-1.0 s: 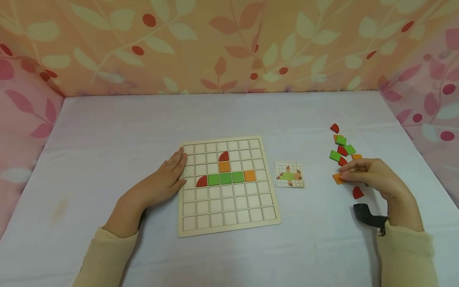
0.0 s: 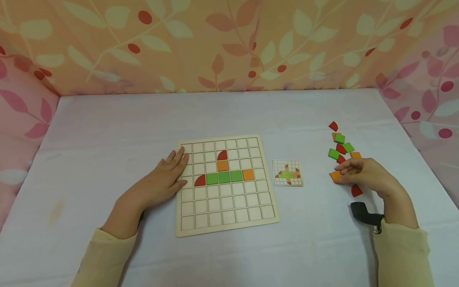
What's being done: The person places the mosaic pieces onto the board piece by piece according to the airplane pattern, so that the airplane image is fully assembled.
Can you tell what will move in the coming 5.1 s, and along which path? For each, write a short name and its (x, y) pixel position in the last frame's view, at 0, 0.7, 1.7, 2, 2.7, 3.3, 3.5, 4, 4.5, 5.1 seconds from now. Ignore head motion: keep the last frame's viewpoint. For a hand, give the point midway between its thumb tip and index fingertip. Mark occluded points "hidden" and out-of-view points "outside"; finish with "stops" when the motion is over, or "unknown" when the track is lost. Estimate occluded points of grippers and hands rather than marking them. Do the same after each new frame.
orange square tile: (335, 176) (332, 176) (324, 173) (321, 171) (307, 166) (283, 164) (274, 165) (264, 168) (261, 173) (260, 173)
right hand: (336, 175) (333, 176) (327, 171) (324, 169) (309, 165) (285, 163) (276, 164) (266, 166) (262, 170) (262, 171)

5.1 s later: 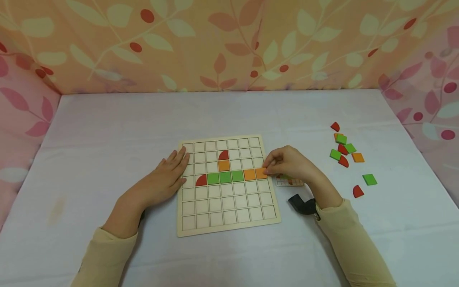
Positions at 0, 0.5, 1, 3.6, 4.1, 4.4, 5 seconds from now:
red quarter-circle tile: (344, 161) (344, 161) (344, 161) (339, 161) (332, 157) (323, 154) (311, 154)
right hand: (263, 171) (265, 170) (282, 157) (340, 159) (334, 155) (326, 153) (313, 152)

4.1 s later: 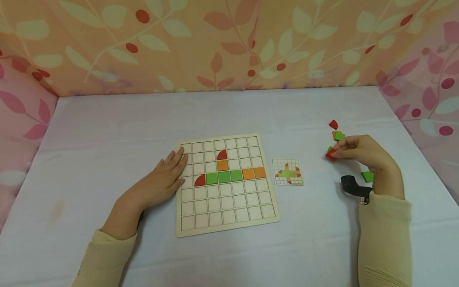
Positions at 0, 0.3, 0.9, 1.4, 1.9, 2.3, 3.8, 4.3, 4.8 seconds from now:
red quarter-circle tile: (331, 155) (321, 152) (309, 152) (290, 154) (273, 155) (261, 159) (257, 162) stops
right hand: (332, 153) (324, 151) (311, 150) (292, 153) (275, 154) (260, 157) (256, 161) (270, 155) (307, 149)

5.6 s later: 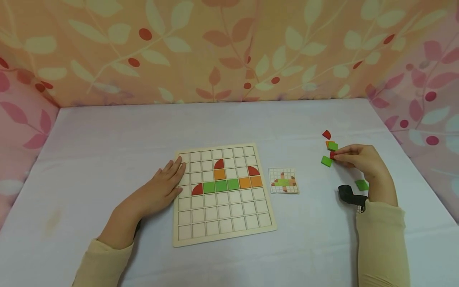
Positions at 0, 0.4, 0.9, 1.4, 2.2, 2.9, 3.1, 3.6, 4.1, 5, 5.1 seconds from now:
red quarter-circle tile: (333, 155) (333, 155) (333, 155) (334, 158) (333, 151) (313, 151) (306, 154) (290, 158) (272, 164) (233, 177) (229, 179)
right hand: (332, 155) (336, 156) (336, 156) (336, 159) (335, 153) (317, 152) (309, 153) (294, 159) (275, 162) (235, 175) (231, 176)

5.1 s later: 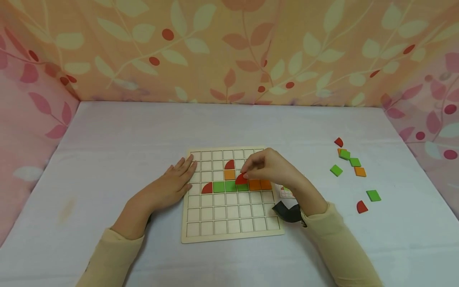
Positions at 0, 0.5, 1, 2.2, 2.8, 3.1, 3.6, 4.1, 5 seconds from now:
red quarter-circle tile: (241, 179) (222, 185) (199, 196) (194, 203) stops
right hand: (243, 177) (222, 184) (200, 193) (194, 200) (194, 200) (198, 197) (243, 181) (288, 178) (330, 167)

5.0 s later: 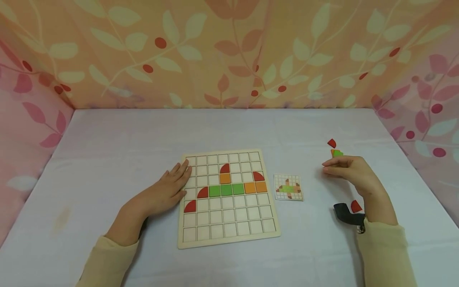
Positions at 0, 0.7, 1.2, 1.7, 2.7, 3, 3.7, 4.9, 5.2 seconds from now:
green square tile: hidden (330, 170) (331, 170) (331, 172) (330, 173) (327, 173) (279, 172) (204, 210) (203, 210)
right hand: (324, 168) (333, 169) (332, 170) (331, 173) (332, 174) (328, 172) (280, 171) (205, 205) (204, 205)

